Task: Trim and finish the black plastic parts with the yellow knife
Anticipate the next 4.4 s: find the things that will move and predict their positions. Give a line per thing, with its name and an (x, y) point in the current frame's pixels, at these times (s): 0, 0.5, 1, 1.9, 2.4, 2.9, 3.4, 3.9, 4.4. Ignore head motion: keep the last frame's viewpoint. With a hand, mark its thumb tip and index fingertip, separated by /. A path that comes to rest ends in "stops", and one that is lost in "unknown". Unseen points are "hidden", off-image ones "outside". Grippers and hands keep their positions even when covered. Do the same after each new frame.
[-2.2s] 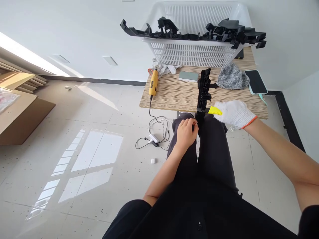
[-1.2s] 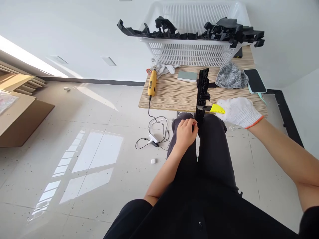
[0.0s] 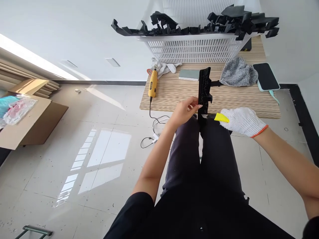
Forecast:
yellow utility knife: (221, 118) (218, 114) (216, 115) (223, 107) (218, 112) (223, 109) (220, 113) (224, 109) (224, 112)
long black plastic part: (204, 97) (204, 97) (204, 97) (204, 97) (204, 97) (204, 97) (204, 97) (206, 99) (210, 100)
left hand: (202, 105)/(198, 105) (200, 110)/(196, 104) (196, 107)/(192, 99) (194, 105)/(191, 98) (194, 104)/(190, 98) (194, 103)/(190, 99) (191, 97)/(192, 98) (207, 82)/(200, 78) (212, 92)/(200, 95)
right hand: (221, 119)/(226, 117) (219, 116)/(223, 114) (217, 117)/(221, 115) (223, 111)/(230, 106) (220, 114)/(225, 111) (221, 113)/(226, 107) (219, 113)/(225, 110) (221, 109)/(223, 105) (222, 112)/(223, 107)

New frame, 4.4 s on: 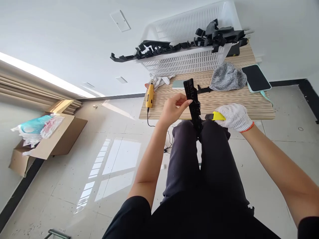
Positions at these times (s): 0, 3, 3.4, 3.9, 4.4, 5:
yellow utility knife: (218, 117) (222, 108) (218, 107) (224, 92) (219, 100) (219, 101)
long black plastic part: (194, 108) (200, 112) (199, 114) (198, 116) stops
left hand: (195, 101)/(188, 103) (206, 116)/(206, 118) (206, 115)/(205, 120) (206, 113)/(205, 120) stops
right hand: (214, 117)/(217, 112) (221, 104)/(231, 105) (223, 101)/(230, 98) (221, 97)/(228, 92) (218, 103)/(226, 97) (220, 102)/(225, 98)

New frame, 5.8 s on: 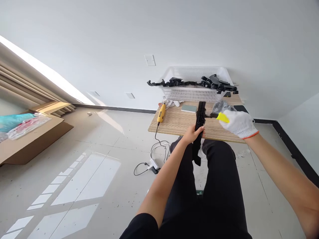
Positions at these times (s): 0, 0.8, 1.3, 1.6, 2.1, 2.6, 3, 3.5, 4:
yellow utility knife: (222, 118) (218, 119) (213, 124) (230, 110) (223, 123) (239, 119) (222, 116) (215, 126) (216, 125)
left hand: (206, 126)/(203, 132) (208, 128)/(206, 132) (207, 128)/(206, 132) (207, 129)/(206, 133) (206, 129)/(205, 133) (206, 131)/(204, 134) (206, 133)/(203, 136) (204, 137)/(196, 142) (205, 138)/(198, 143)
right hand: (221, 117)/(227, 115) (222, 115)/(228, 112) (217, 119)/(222, 116) (220, 116)/(225, 115) (223, 121)/(227, 121) (227, 118)/(230, 124) (213, 118)/(217, 123) (210, 122)/(209, 122) (213, 120)/(212, 126)

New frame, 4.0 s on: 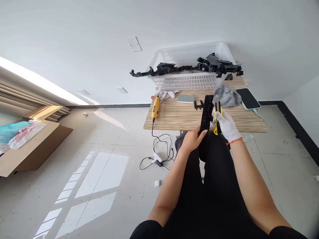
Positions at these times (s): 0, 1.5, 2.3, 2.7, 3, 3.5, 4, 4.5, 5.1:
yellow utility knife: (218, 116) (221, 114) (217, 115) (215, 116) (208, 107) (203, 118) stops
long black plastic part: (205, 126) (183, 122) (189, 133) (188, 136) (186, 131) (184, 132) (182, 131) (184, 129) (184, 125)
left hand: (206, 130)/(199, 136) (188, 123)/(187, 121) (186, 121)/(192, 135) (185, 120)/(190, 120) (183, 112)/(190, 115) (179, 118)/(189, 122) (179, 118)/(189, 122) (180, 119)/(190, 121) (181, 120)/(190, 122)
right hand: (215, 110)/(214, 116) (215, 122)/(217, 112) unknown

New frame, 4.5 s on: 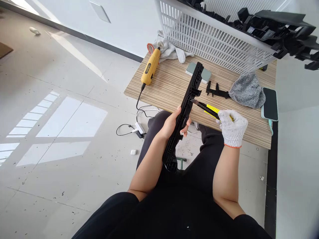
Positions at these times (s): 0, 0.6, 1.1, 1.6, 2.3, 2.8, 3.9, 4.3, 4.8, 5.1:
yellow utility knife: (211, 110) (210, 111) (210, 113) (209, 114) (203, 128) (201, 140) (204, 142) (202, 139) (195, 136) (195, 136)
long black plastic part: (183, 116) (185, 112) (185, 113) (186, 112) (185, 107) (187, 107) stops
left hand: (183, 102)/(195, 109) (184, 104)/(194, 110) (185, 105)/(193, 110) (186, 104)/(193, 110) (182, 102)/(189, 118) (180, 102)/(189, 116) stops
right hand: (219, 110)/(217, 115) (219, 110)/(216, 115) (216, 109)/(217, 118) (214, 111)/(216, 118) (204, 132)/(198, 122) (193, 125)/(189, 123) (194, 127)/(197, 132) (193, 123)/(192, 130) (190, 120)/(188, 125) (190, 119)/(188, 124)

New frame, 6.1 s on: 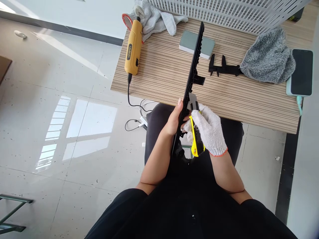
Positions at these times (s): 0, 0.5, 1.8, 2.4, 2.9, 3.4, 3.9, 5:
yellow utility knife: (196, 127) (205, 135) (195, 128) (213, 140) (217, 157) (214, 138) (240, 128) (219, 119)
long black plastic part: (188, 93) (187, 93) (189, 92) (190, 103) (219, 104) (197, 87) (191, 100) (194, 105)
left hand: (179, 92)/(187, 107) (182, 90)/(192, 106) (184, 93)/(187, 112) (184, 92)/(201, 91) (218, 118)/(225, 114) (196, 119)/(198, 116) (194, 114)/(194, 117) (190, 125)/(189, 128)
right hand: (190, 109)/(187, 105) (192, 114)/(194, 122) (191, 106)/(187, 108) (199, 128)/(204, 121) (207, 142)/(211, 140) (210, 127)/(211, 119) (226, 123)/(225, 115) (217, 124)/(222, 116)

